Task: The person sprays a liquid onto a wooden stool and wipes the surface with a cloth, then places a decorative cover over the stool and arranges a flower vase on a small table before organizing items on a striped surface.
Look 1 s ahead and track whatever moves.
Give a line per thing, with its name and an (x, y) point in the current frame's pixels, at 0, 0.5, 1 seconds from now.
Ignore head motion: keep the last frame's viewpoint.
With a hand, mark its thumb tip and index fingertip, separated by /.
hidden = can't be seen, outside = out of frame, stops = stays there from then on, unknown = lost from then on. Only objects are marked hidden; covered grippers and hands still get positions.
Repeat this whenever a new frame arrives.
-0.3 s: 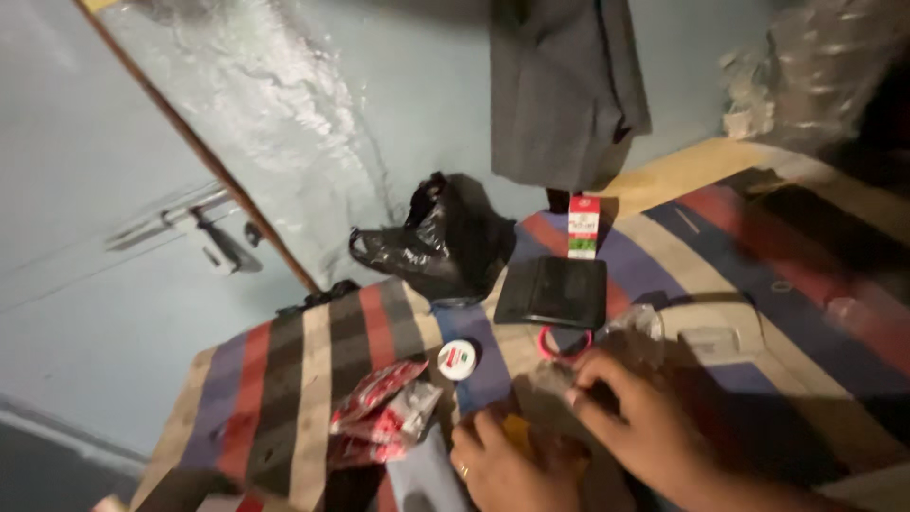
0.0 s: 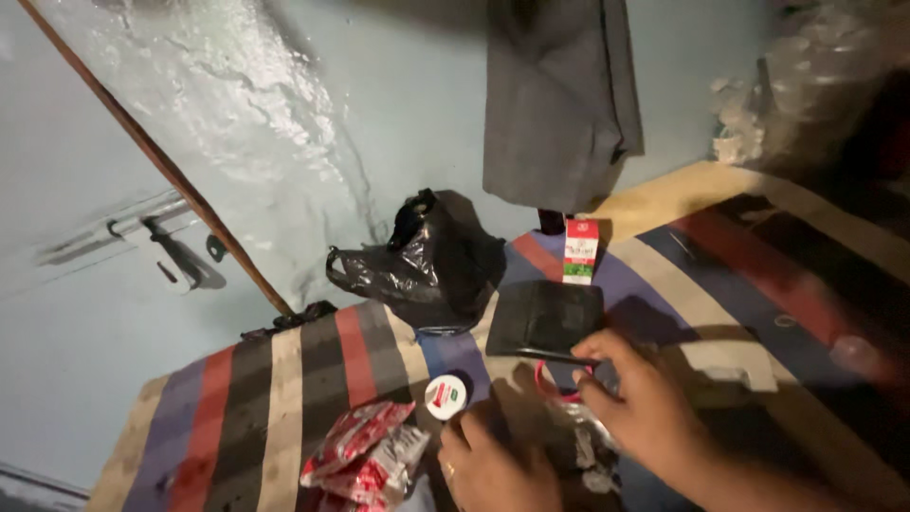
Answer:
small red, white and green carton: (580, 252) (559, 252) (568, 257)
left hand: (525, 444)/(469, 400) (498, 360)/(455, 331) (499, 367)/(450, 336)
right hand: (579, 383)/(580, 352) (540, 250)/(543, 212) (587, 283)/(582, 270)

